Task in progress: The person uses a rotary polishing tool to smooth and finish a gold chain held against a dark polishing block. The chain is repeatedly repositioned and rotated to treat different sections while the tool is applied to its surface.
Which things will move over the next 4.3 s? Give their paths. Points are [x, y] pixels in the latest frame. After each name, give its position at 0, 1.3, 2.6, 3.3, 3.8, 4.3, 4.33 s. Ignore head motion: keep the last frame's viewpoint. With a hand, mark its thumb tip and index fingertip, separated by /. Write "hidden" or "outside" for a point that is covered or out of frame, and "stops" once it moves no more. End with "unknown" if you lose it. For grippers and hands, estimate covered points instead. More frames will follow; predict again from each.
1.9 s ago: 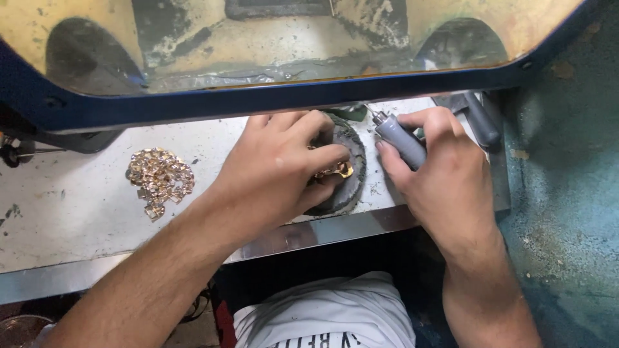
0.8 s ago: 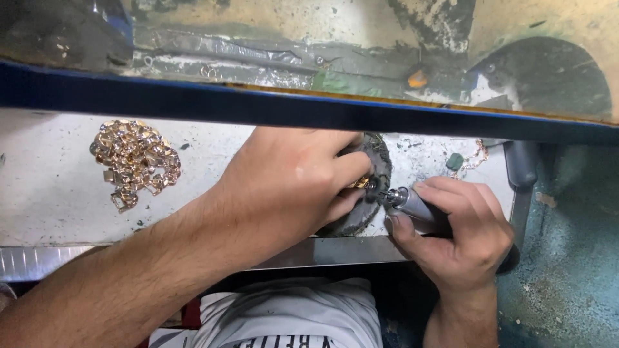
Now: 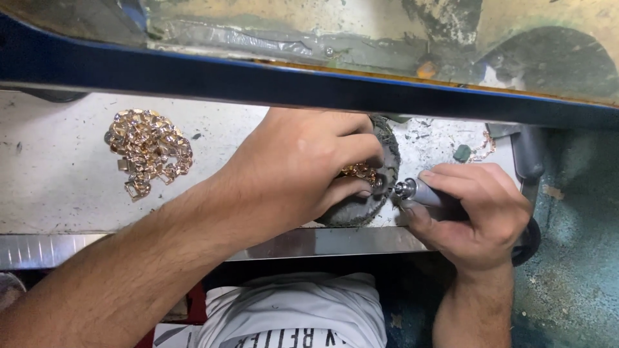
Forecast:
gray rotary polishing tool: [435, 198] [441, 199] [427, 168] [449, 159] [427, 227] stops
gold link chain: [358, 173] [360, 171] [364, 173] [366, 178] stops
left hand: [368, 184]/[365, 165] [365, 183]/[363, 165] [361, 188]/[387, 158] [361, 186]/[368, 174] [353, 182]/[355, 168] [354, 185]/[354, 171] [351, 188]/[358, 173]
right hand: [402, 207]/[426, 176] [406, 203]/[428, 176] [394, 180]/[418, 127] [422, 151]/[459, 139] [401, 225]/[433, 211] stops

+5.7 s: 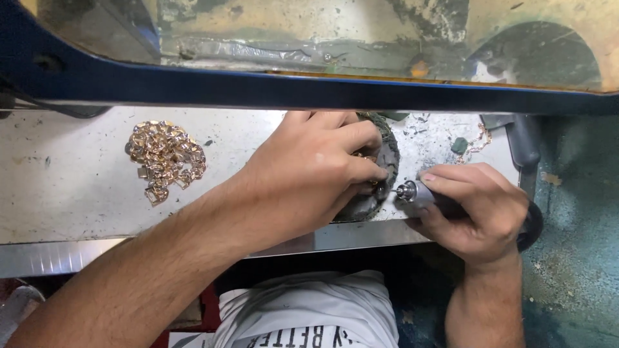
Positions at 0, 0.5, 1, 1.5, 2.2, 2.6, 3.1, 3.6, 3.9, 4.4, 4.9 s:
gray rotary polishing tool: [435, 201] [437, 193] [438, 193] [445, 192] [501, 193] [468, 212] [464, 196] [474, 194] [472, 197] [457, 206] [485, 216]
gold link chain: [367, 164] [372, 177] [372, 178] [374, 178] [369, 169] [366, 182] [380, 183] [396, 197] [393, 194] [384, 196] [365, 182]
left hand: [358, 183]/[382, 182] [362, 181]/[364, 174] [369, 182]/[382, 176] [370, 178]/[376, 172] [369, 175]/[393, 146] [391, 189]/[388, 183] [388, 186]/[402, 161] [391, 222]/[429, 190] [406, 232]/[439, 181] [389, 194]/[398, 192] [394, 191]/[404, 183]
right hand: [417, 203]/[426, 179] [421, 197]/[428, 176] [418, 198]/[431, 177] [420, 202]/[446, 178] [499, 196]/[510, 170] [403, 219]/[435, 181] [416, 194]/[436, 162] [430, 187]/[446, 168] [428, 192]/[447, 168] [402, 210]/[445, 168] [418, 193]/[466, 168]

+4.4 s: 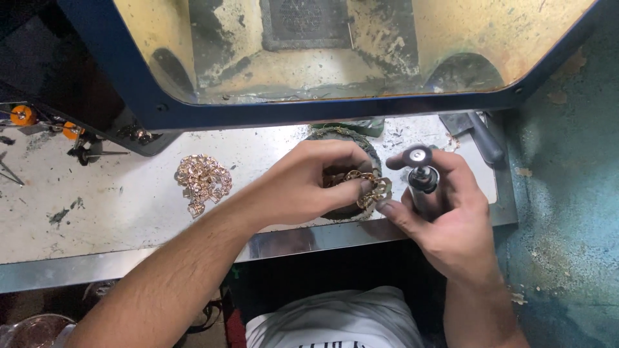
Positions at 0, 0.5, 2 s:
gray rotary polishing tool: [426, 190] [443, 192] [422, 188]
gold link chain: [364, 186] [349, 177] [357, 185]
left hand: [367, 183]/[375, 182] [368, 179]/[374, 172] [371, 202]/[386, 167]
right hand: [385, 201]/[411, 162] [392, 183]/[422, 157] [388, 188]/[415, 156]

